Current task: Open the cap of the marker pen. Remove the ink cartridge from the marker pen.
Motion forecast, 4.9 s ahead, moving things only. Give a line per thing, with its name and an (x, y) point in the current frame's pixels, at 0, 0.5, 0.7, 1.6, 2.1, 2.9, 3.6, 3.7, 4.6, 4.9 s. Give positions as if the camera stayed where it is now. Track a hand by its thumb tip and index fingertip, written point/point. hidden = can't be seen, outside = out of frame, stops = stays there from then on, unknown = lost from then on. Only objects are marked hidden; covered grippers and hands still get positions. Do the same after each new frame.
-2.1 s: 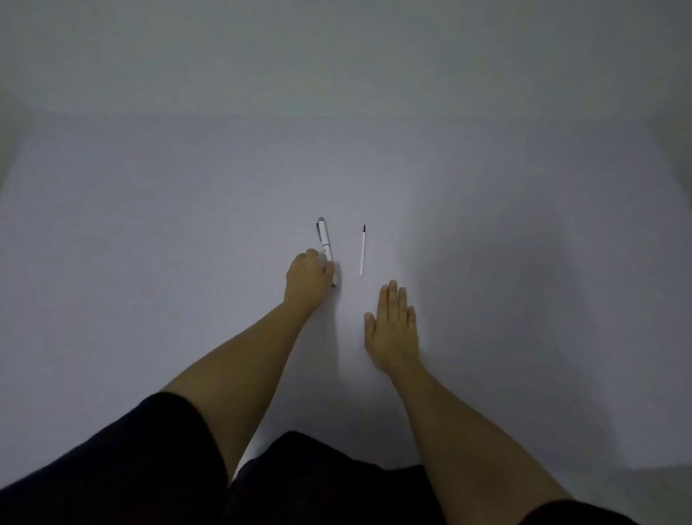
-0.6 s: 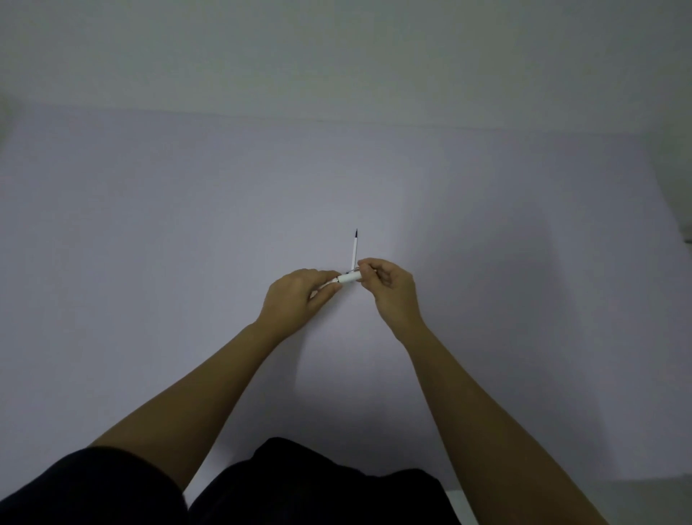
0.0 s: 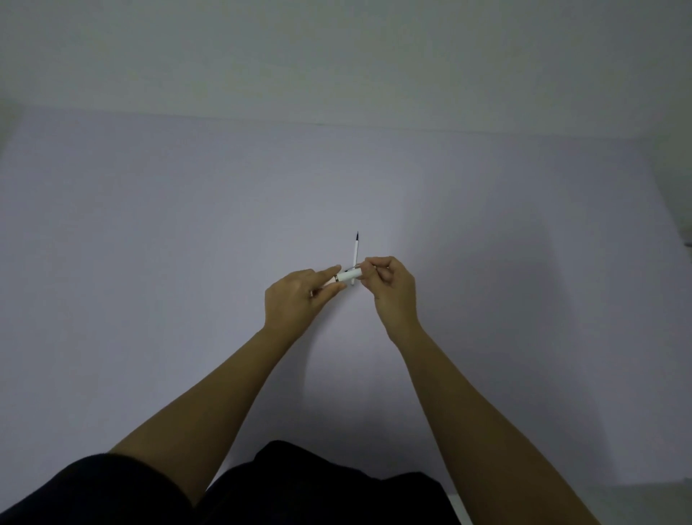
white pen barrel: (322, 286) (305, 287) (308, 281) (315, 275) (327, 267) (326, 258) (326, 257) (327, 257) (332, 254) (337, 255)
white pen cap with clip: (350, 275) (378, 271) (377, 285) stops
metal pen tip section: hidden (323, 274) (327, 264) (341, 261) (351, 263) (351, 255) (362, 248) (357, 251) (362, 236) (360, 231)
left hand: (345, 280)/(338, 266) (307, 285)/(312, 268) (312, 276)/(319, 276) (320, 274)/(319, 279) (331, 266)/(333, 267) (330, 259)/(335, 259) (330, 255)/(334, 257) (331, 257)/(334, 258) (336, 255)/(345, 252) (347, 259)/(355, 251)
right hand: (364, 263)/(366, 263) (390, 258)/(388, 257) (380, 270)/(381, 265) (366, 251)/(361, 242) (357, 259)/(357, 263) (355, 255)/(353, 252) (353, 246)/(352, 241) (357, 240)/(358, 256) (355, 242)/(354, 220) (355, 229)/(360, 216)

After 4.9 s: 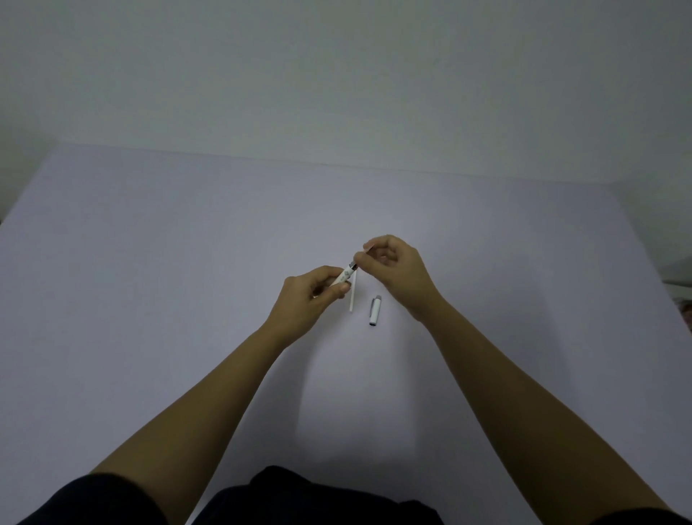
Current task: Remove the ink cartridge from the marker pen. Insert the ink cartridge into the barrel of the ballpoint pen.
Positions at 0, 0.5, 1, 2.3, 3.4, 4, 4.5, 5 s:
white pen barrel: (338, 280) (340, 278) (337, 284) (324, 285) (316, 273) (322, 270) (304, 268) (298, 268)
metal pen tip section: (360, 259) (360, 252) (377, 228) (381, 312) stops
white ink cartridge: (353, 289) (353, 289) (353, 289) (353, 289) (353, 289) (353, 289) (348, 286) (334, 244)
clear black-and-yellow ink cartridge: hidden hidden (353, 263) (340, 260) (367, 258) (365, 267) stops
left hand: (347, 284)/(355, 277) (348, 282)/(352, 276) (342, 290)/(347, 285) (329, 289)/(331, 285) (319, 277)/(321, 276) (326, 273)/(327, 272) (308, 271)/(309, 270) (302, 270)/(306, 264)
right hand: (355, 257)/(360, 245) (356, 254)/(371, 220) (381, 230)/(395, 204) (391, 303)/(399, 300) (373, 254)/(377, 255) (364, 253)/(370, 255) (356, 270)/(352, 270) (346, 233)/(346, 232)

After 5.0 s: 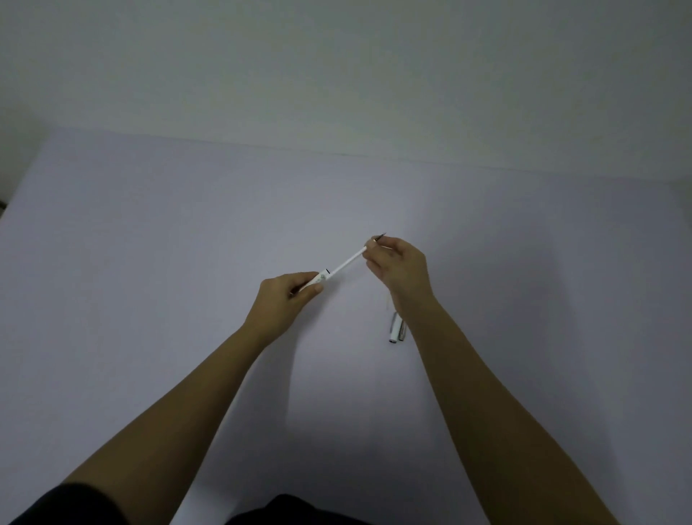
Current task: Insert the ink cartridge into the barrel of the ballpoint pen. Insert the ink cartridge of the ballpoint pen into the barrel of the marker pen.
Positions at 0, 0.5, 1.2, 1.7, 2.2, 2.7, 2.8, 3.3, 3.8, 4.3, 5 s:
white pen barrel: (314, 281) (323, 284) (333, 267) (326, 271) (330, 278) (322, 298) (324, 298) (328, 295) (331, 294) stops
metal pen tip section: (403, 330) (403, 330) (403, 330) (404, 328) (417, 326) (402, 263) (400, 264) (394, 265) (387, 269) (384, 275) (371, 290)
white ink cartridge: (355, 257) (371, 258) (362, 248) (354, 254) (359, 262) (350, 286) (352, 286) (358, 283) (359, 282) (363, 283) hidden
left hand: (319, 284)/(322, 277) (329, 287)/(334, 278) (341, 270)/(344, 271) (333, 275)/(337, 274) (335, 280)/(338, 279) (328, 300)/(331, 300) (329, 300)/(333, 298) (333, 298)/(336, 297) (336, 295)/(340, 294) (339, 294)/(345, 291) (337, 296)/(345, 288)
right hand: (368, 245)/(369, 243) (391, 245)/(393, 243) (417, 282)/(413, 283) (403, 326)/(413, 322) (418, 322)/(417, 321) (403, 265)/(406, 260) (401, 264)/(403, 260) (396, 266)/(399, 261) (389, 267)/(392, 262) (383, 276)/(387, 272) (372, 278)/(373, 294)

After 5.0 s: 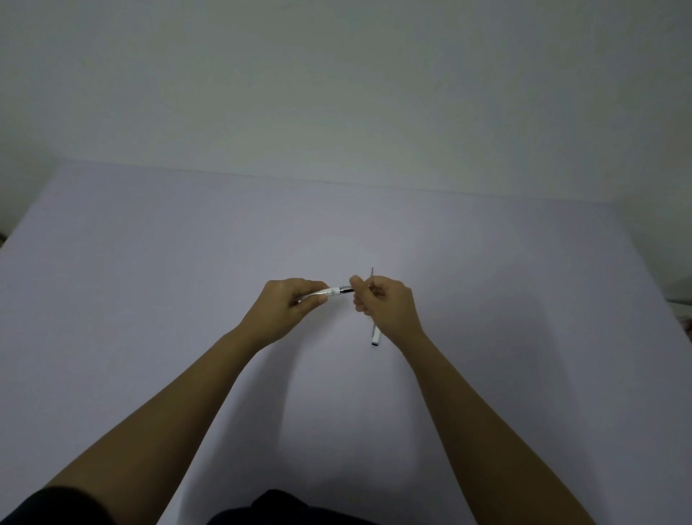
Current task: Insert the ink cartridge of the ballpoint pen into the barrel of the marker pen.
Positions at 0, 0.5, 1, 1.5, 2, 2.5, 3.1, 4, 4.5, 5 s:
white pen barrel: (320, 292) (320, 290) (325, 289) (325, 285) (328, 283) (327, 283) (327, 282) (327, 279) (328, 275) (332, 276)
metal pen tip section: (351, 288) (352, 283) (357, 283) (360, 280) (359, 278) (362, 277) (361, 275) (362, 271) (363, 267) (367, 268)
left hand: (322, 295)/(330, 289) (323, 290)/(330, 285) (328, 290)/(336, 285) (328, 287)/(336, 282) (331, 285)/(339, 279) (330, 284)/(338, 279) (329, 282)/(337, 276) (330, 279)/(337, 273) (330, 276)/(338, 268) (336, 276)/(343, 269)
right hand: (352, 278)/(354, 293) (352, 282)/(353, 270) (357, 277)/(357, 278) (356, 281)/(353, 272) (356, 273)/(354, 272) (355, 278)/(352, 268) (356, 275)/(352, 272) (360, 273)/(355, 263) stops

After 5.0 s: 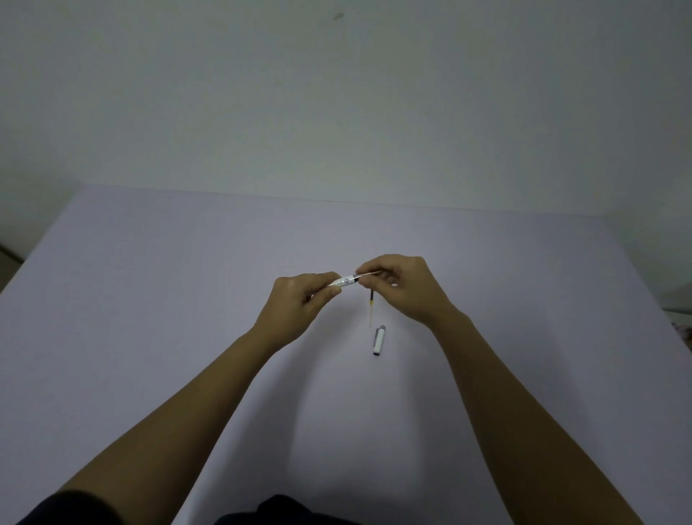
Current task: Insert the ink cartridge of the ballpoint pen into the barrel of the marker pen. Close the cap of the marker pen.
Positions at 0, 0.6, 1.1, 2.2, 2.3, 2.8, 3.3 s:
white pen barrel: (333, 285) (324, 284) (313, 287) (318, 292) stops
white pen cap with clip: (378, 341) (378, 341) (378, 338) (369, 268) (364, 271) (349, 276) (334, 268)
metal pen tip section: (365, 276) (353, 272) (343, 275) (347, 281) (345, 282) hidden hidden
left hand: (337, 284)/(343, 279) (325, 285)/(329, 286) (314, 286)/(321, 284) (321, 292)/(326, 292) (322, 291)/(328, 289) (321, 291)/(323, 297) (325, 296)/(317, 314)
right hand: (361, 278)/(356, 270) (375, 268)/(370, 263) (379, 332)/(387, 334) (373, 264)/(374, 263) (367, 266)/(368, 264) (351, 271)/(345, 272) (374, 301)/(379, 292)

